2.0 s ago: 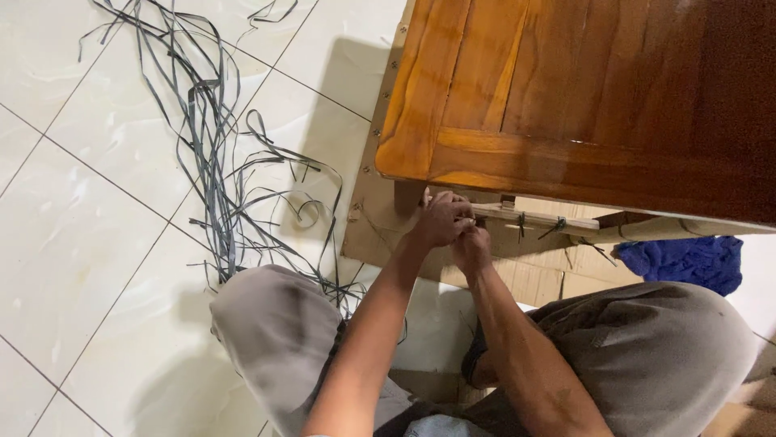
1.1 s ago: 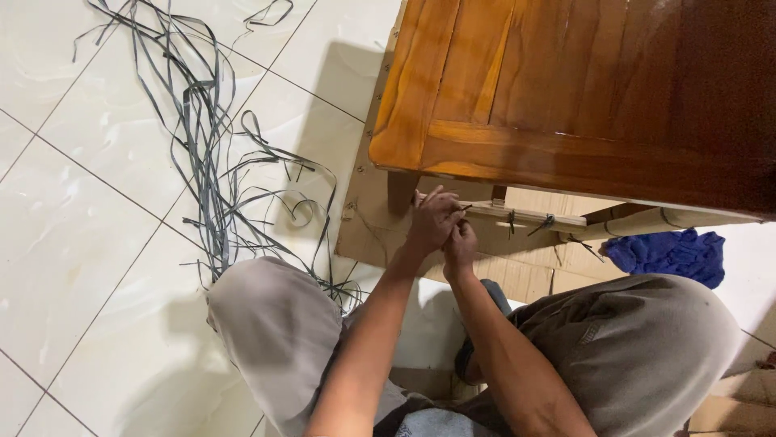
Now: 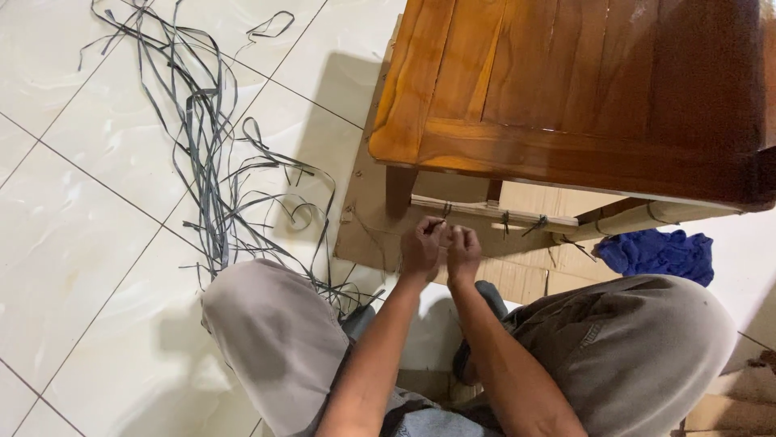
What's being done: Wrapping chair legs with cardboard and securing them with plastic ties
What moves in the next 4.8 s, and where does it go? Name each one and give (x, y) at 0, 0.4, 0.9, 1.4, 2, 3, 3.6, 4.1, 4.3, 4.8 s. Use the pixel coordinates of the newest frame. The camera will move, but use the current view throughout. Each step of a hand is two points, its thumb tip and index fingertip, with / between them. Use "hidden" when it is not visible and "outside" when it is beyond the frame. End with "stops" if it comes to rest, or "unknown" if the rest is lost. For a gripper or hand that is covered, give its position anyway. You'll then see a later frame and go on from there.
left hand: (445, 225)/(445, 225) (447, 231)/(449, 228) (443, 233)/(440, 229) (441, 219)/(438, 221) (449, 213)/(444, 217) (448, 216)/(450, 213) (447, 212)/(439, 209) (448, 208)/(447, 209) (446, 204)/(445, 203) (450, 197)/(448, 199)
right hand: (456, 227)/(450, 231) (448, 215)/(449, 220) (453, 215)/(453, 217) (450, 219)/(448, 214) (449, 221)/(447, 216) (450, 219)/(451, 216) (449, 218)/(445, 216) (449, 217)/(450, 216) (452, 223)/(454, 222) (454, 226)/(455, 226)

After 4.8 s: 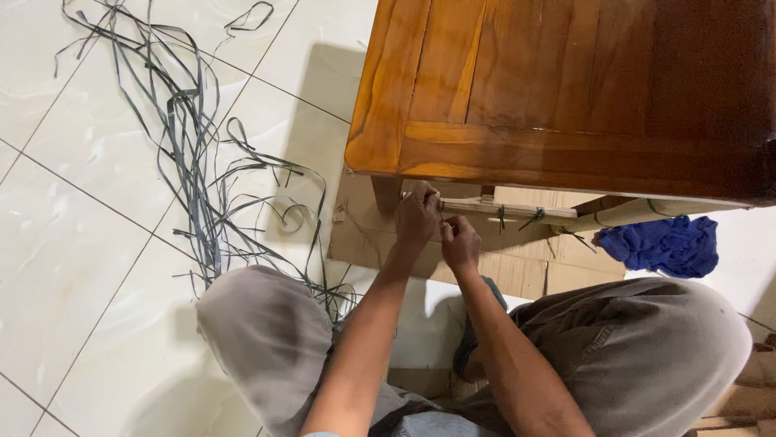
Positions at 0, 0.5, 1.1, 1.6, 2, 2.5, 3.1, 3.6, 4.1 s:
left hand: (437, 195)/(435, 197) (433, 193)/(432, 198) (437, 193)/(436, 194) (433, 210)/(434, 193) (434, 211)/(430, 184) stops
right hand: (444, 223)/(445, 222) (435, 230)/(436, 228) (440, 231)/(442, 231) (449, 225)/(446, 214) (439, 222)/(442, 206) (438, 217)/(438, 215) (438, 215)/(435, 216) (443, 206)/(443, 205) (442, 206)/(443, 207)

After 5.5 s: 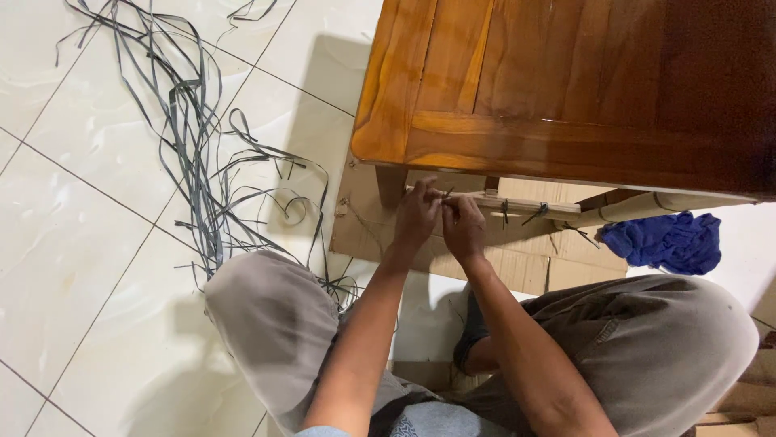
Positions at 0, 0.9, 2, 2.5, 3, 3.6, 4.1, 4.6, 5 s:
black plastic tie: (445, 195) (443, 198) (439, 197) (544, 198) stops
large flat cardboard sheet: (496, 234) (496, 234) (496, 234) (496, 234) (496, 234) (496, 234) (524, 131) (513, 140) (484, 156)
left hand: (438, 205)/(436, 180) (438, 205)/(438, 203) (434, 192)/(434, 190) (427, 188)/(429, 180) (346, 138)/(363, 120) (376, 106)/(369, 96) (436, 81)/(460, 84) (478, 146)/(487, 128) (494, 181)/(501, 162)
right hand: (444, 206)/(446, 204) (441, 206)/(444, 204) (442, 217)/(444, 215) (478, 190)/(477, 192) (583, 167)/(604, 164) (571, 96)/(586, 100) (650, 40)/(637, 47) (707, 47)/(675, 46) (729, 70)/(690, 53)

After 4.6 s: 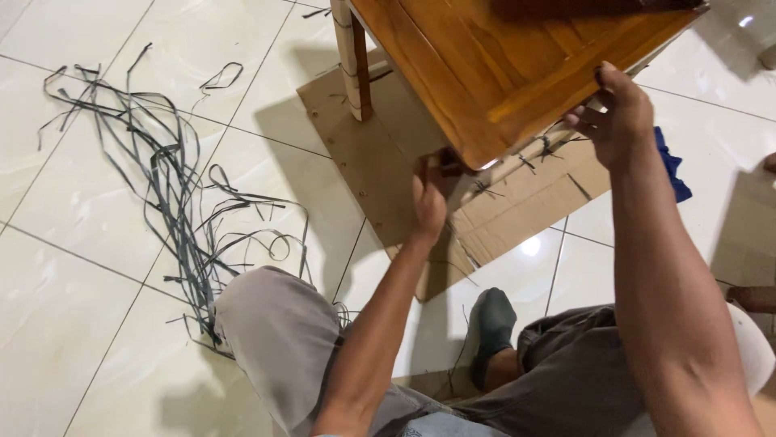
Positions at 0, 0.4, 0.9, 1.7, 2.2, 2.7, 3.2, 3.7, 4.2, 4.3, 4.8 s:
large flat cardboard sheet: (455, 164) (437, 178) (585, 184) stops
left hand: (432, 170)/(439, 154) (451, 200)/(455, 183) (426, 245)/(423, 250) (363, 308)/(365, 305) (371, 301)/(371, 299) (406, 284)/(407, 278) (492, 310)/(495, 306) (545, 349)/(549, 349) (560, 363)/(561, 364) (566, 364)/(565, 365) (594, 386)/(595, 384)
right hand: (606, 71)/(585, 71) (627, 89)/(601, 75) (471, 256)/(472, 265) (370, 300)/(373, 301) (375, 289)/(378, 290) (411, 271)/(414, 274) (502, 309)/(494, 315) (555, 352)/(543, 357) (571, 367)/(560, 370) (576, 368)/(565, 370) (614, 408)/(608, 408)

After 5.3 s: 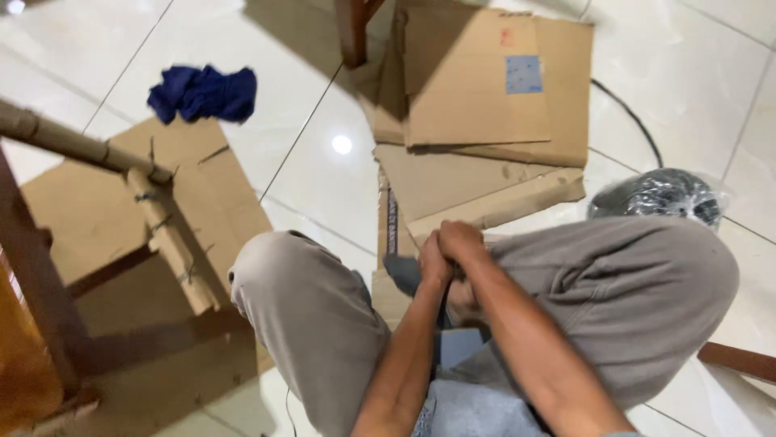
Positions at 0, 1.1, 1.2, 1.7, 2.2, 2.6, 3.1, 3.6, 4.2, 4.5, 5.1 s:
corrugated cardboard strip: hidden hidden hidden hidden (532, 255) (506, 189) (346, 158) (331, 174) (264, 224) (236, 266) (138, 368)
left hand: (455, 255)/(445, 233) (446, 254)/(448, 246) (447, 252)/(451, 243) (448, 190)/(450, 183) (449, 188)/(447, 180) (436, 185)/(431, 179) (399, 182)/(393, 179) (371, 196)/(364, 197) (271, 260)/(222, 254) (211, 303)/(197, 298) (116, 416)/(92, 417)
right hand: (445, 233)/(447, 233) (456, 257)/(464, 243) (458, 249)/(459, 243) (593, 175)/(586, 161) (532, 254)/(552, 269) (500, 209)/(504, 216) (399, 182)/(400, 160) (356, 210)/(348, 164) (287, 235)/(282, 232) (245, 260)/(239, 251) (145, 389)/(154, 357)

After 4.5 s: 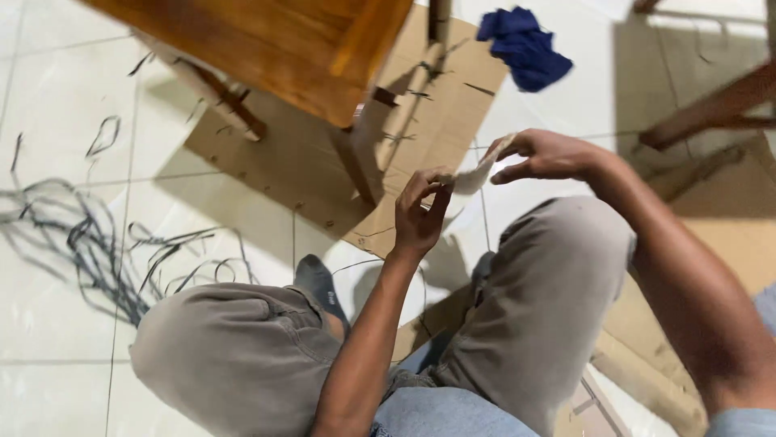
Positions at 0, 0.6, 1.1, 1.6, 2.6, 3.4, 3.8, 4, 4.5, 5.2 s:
corrugated cardboard strip: (470, 180) (308, 178) (313, 162) (326, 157) (328, 170) (335, 187) (319, 191) stops
left hand: (454, 184)/(454, 172) (327, 183)/(315, 169) (331, 166)/(318, 148) (377, 148)/(349, 131) (374, 167)/(345, 147) (380, 192)/(333, 171) (359, 201)/(331, 183) (339, 209)/(324, 192) (331, 224)/(329, 223) (332, 267)/(333, 260)
right hand: (498, 183)/(492, 173) (351, 187)/(365, 176) (349, 184)/(358, 148) (357, 186)/(371, 166) (369, 210)/(376, 193) (374, 224)/(389, 198) (375, 237)/(391, 215) (375, 243)/(386, 222) (360, 261)/(368, 247) (357, 295)/(355, 287)

